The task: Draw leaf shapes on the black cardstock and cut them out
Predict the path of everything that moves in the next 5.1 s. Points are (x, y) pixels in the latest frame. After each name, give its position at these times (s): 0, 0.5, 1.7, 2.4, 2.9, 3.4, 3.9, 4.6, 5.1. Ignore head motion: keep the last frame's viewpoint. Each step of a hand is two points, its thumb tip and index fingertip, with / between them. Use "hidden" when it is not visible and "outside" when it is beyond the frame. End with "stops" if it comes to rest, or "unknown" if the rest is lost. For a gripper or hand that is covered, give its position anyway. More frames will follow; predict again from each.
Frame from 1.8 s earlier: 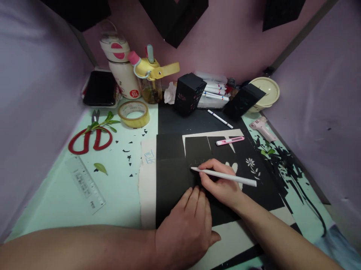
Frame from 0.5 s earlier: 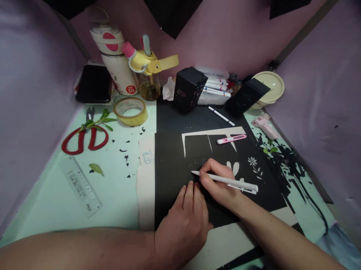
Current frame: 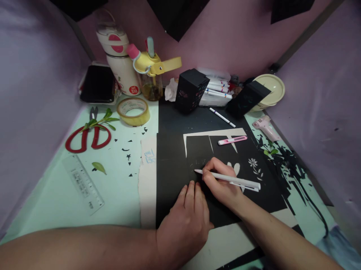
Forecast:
white pen: (228, 178) (229, 180) (240, 178) (265, 174) (233, 176) stops
left hand: (212, 220)/(203, 191) (212, 221)/(203, 192) (213, 220)/(203, 192) (210, 220)/(203, 195) stops
right hand: (205, 171)/(207, 178) (205, 172)/(208, 180) (215, 164)/(213, 166) (227, 167)/(226, 170) (209, 169)/(208, 172) (206, 167)/(207, 171) (208, 167)/(210, 173) (206, 171)/(207, 176) (208, 168)/(211, 175)

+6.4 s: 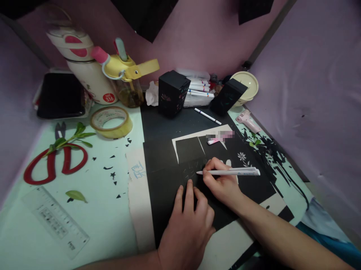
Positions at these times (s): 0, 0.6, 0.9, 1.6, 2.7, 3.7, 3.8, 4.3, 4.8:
white pen: (228, 173) (226, 174) (225, 175) (247, 169) (236, 172) (235, 174) stops
left hand: (217, 226)/(204, 204) (217, 226)/(205, 203) (217, 226)/(205, 203) (215, 224)/(204, 202) (215, 225)/(208, 192) stops
right hand: (204, 170)/(208, 177) (201, 172)/(202, 176) (201, 173)/(203, 179) (217, 159)/(215, 160) (211, 169)/(211, 172) (210, 169)/(209, 175) stops

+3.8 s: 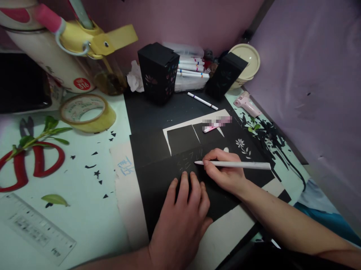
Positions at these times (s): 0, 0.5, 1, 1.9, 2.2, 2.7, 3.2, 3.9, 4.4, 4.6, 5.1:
white pen: (232, 164) (232, 164) (232, 164) (232, 165) (233, 163) (232, 162) (231, 164) (231, 163) (246, 156) (243, 156) (238, 162)
right hand: (206, 160)/(205, 167) (206, 161)/(206, 167) (206, 159)/(206, 166) (205, 161)/(206, 169) (207, 160)/(208, 167) (207, 158)/(208, 166) (206, 164)/(209, 172) (206, 163)/(208, 170) (219, 149)/(216, 151) (216, 156)/(215, 158) (212, 159)/(210, 164)

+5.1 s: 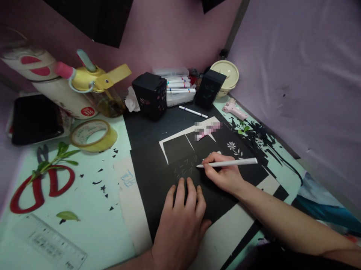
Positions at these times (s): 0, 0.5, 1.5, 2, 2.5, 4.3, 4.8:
left hand: (211, 217)/(200, 188) (211, 218)/(200, 189) (211, 218)/(200, 189) (210, 217)/(200, 188) (210, 217)/(200, 188) (205, 211)/(198, 187) (206, 213)/(200, 187)

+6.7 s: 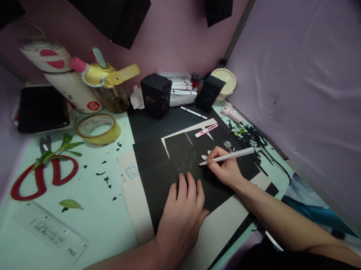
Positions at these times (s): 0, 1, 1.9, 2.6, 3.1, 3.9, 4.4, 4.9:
white pen: (227, 157) (227, 158) (228, 158) (228, 158) (229, 158) (228, 161) (229, 161) (242, 157)
right hand: (208, 160)/(212, 163) (208, 162)/(212, 165) (209, 159)/(212, 164) (209, 160)/(213, 164) (210, 161)/(214, 165) (207, 163)/(212, 167) (208, 161)/(214, 166) (219, 154)/(223, 161)

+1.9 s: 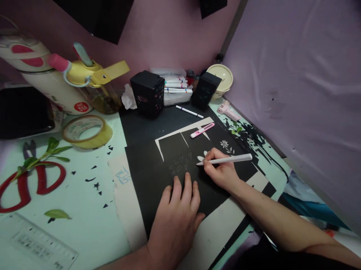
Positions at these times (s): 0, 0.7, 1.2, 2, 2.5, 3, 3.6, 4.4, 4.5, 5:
white pen: (225, 160) (225, 159) (225, 160) (224, 163) (226, 163) (239, 159) (241, 161) (264, 163) (257, 163) (235, 163)
left hand: (203, 212)/(195, 183) (203, 212)/(196, 184) (203, 211)/(196, 184) (204, 211)/(196, 184) (204, 211)/(196, 183) (203, 210)/(196, 183) (205, 222)/(206, 209) (194, 207)/(196, 189) stops
right hand: (205, 161)/(208, 167) (206, 162)/(210, 167) (206, 163)/(210, 167) (203, 165)/(208, 170) (204, 164)/(210, 169) (215, 156)/(219, 163) (219, 150)/(217, 150) (226, 154)/(226, 155) (219, 157)/(219, 157) (205, 161)/(208, 163)

